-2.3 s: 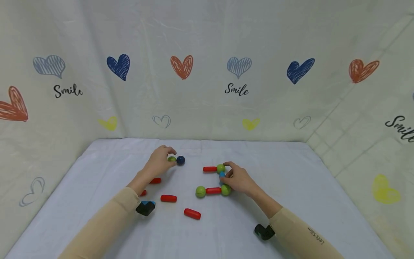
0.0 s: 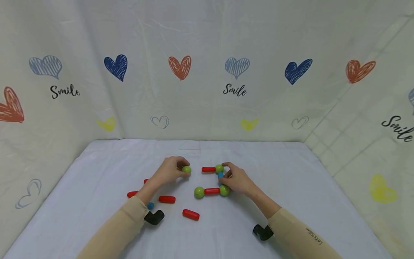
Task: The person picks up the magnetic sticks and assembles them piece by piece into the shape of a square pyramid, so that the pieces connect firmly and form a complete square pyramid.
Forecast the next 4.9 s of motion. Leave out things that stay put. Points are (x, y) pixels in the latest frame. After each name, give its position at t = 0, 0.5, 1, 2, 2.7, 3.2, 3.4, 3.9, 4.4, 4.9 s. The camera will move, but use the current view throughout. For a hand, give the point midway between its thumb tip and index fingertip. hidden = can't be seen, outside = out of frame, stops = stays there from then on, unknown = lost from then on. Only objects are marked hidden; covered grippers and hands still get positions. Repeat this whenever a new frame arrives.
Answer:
green magnetic ball: (186, 170) (194, 169) (197, 170) stops
red magnetic stick: (191, 214) (191, 214) (191, 214) (191, 214) (191, 214) (192, 215) (192, 215) (192, 210) (191, 199) (191, 188)
left hand: (195, 171) (201, 170) (204, 170) (197, 175) (199, 204) (202, 217) (201, 218) (201, 213) (199, 202) (199, 187)

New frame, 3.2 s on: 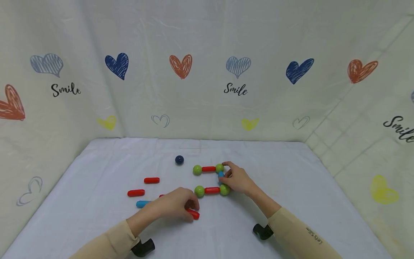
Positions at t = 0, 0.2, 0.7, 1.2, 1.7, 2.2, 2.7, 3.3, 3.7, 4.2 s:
red magnetic stick: (192, 214) (192, 214) (192, 209) (191, 198) (191, 187) (193, 178) (197, 176) stops
left hand: (202, 216) (201, 217) (201, 213) (200, 201) (200, 186) (200, 175) (203, 173) stops

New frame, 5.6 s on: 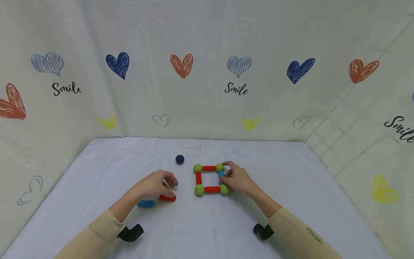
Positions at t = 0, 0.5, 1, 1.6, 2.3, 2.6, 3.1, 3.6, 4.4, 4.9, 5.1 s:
red magnetic stick: (168, 198) (170, 197) (173, 192) (180, 180) (187, 165) (190, 164) (194, 162) stops
left hand: (180, 191) (179, 199) (180, 196) (188, 182) (194, 167) (197, 164) (200, 161) (201, 161) (188, 160) (173, 164) (167, 168)

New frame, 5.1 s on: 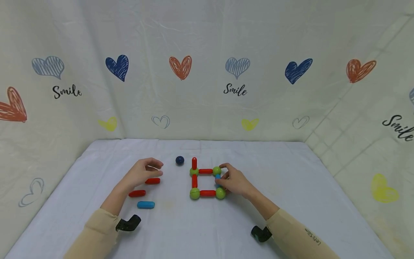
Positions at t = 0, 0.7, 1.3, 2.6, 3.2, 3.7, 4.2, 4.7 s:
green magnetic ball: (194, 172) (197, 172) (204, 169) (210, 169) (214, 172) stops
red magnetic stick: (195, 181) (196, 181) (198, 177) (201, 174) (204, 174) stops
red magnetic stick: (194, 163) (198, 163) (205, 160) (211, 161) (216, 164) (218, 164) stops
red magnetic stick: (153, 181) (154, 180) (154, 180) (166, 172) (173, 167) (181, 164) (190, 162) (194, 165)
left hand: (167, 169) (164, 181) (162, 183) (174, 174) (181, 168) (189, 165) (197, 163) (201, 163)

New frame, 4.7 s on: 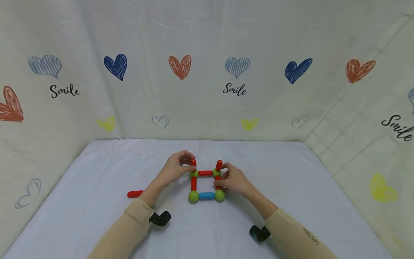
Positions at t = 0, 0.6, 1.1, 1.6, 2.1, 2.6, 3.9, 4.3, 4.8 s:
green magnetic ball: (217, 173) (216, 173) (219, 176) (220, 180) (221, 183) (220, 189) (221, 191) stops
red magnetic stick: (206, 173) (205, 173) (208, 173) (211, 175) (212, 175) (215, 179) (216, 180) stops
red magnetic stick: (219, 165) (219, 166) (223, 170) (224, 173) (224, 176) (223, 183) (222, 184) stops
red magnetic stick: (193, 165) (194, 165) (198, 162) (201, 162) (205, 161) (212, 161) (212, 162) (215, 163) (217, 164)
blue magnetic stick: (147, 206) (147, 206) (147, 206) (147, 206) (147, 206) (149, 206) (153, 206) (163, 196) (176, 180)
left hand: (200, 164) (194, 164) (186, 172) (178, 185) (166, 199) (158, 207) (162, 209) (172, 197) (184, 181)
right hand: (222, 177) (223, 172) (225, 176) (226, 180) (227, 184) (227, 190) (220, 171) (221, 173) (223, 174)

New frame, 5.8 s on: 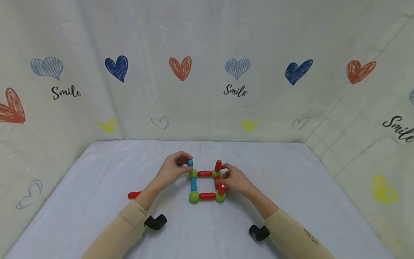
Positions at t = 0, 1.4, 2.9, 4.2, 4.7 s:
green magnetic ball: (220, 197) (219, 199) (210, 204) (201, 203) (202, 203)
red magnetic stick: (217, 183) (218, 184) (217, 192) (213, 194) (213, 194)
red magnetic stick: (223, 190) (221, 192) (211, 197) (201, 195) (202, 195)
red magnetic stick: (218, 165) (220, 168) (225, 176) (225, 183) (226, 182)
blue magnetic stick: (190, 165) (196, 166) (205, 163) (212, 162) (212, 163)
red magnetic stick: (134, 195) (134, 195) (138, 194) (141, 189) (148, 181)
left hand: (197, 164) (190, 168) (149, 195) (148, 192) (154, 184)

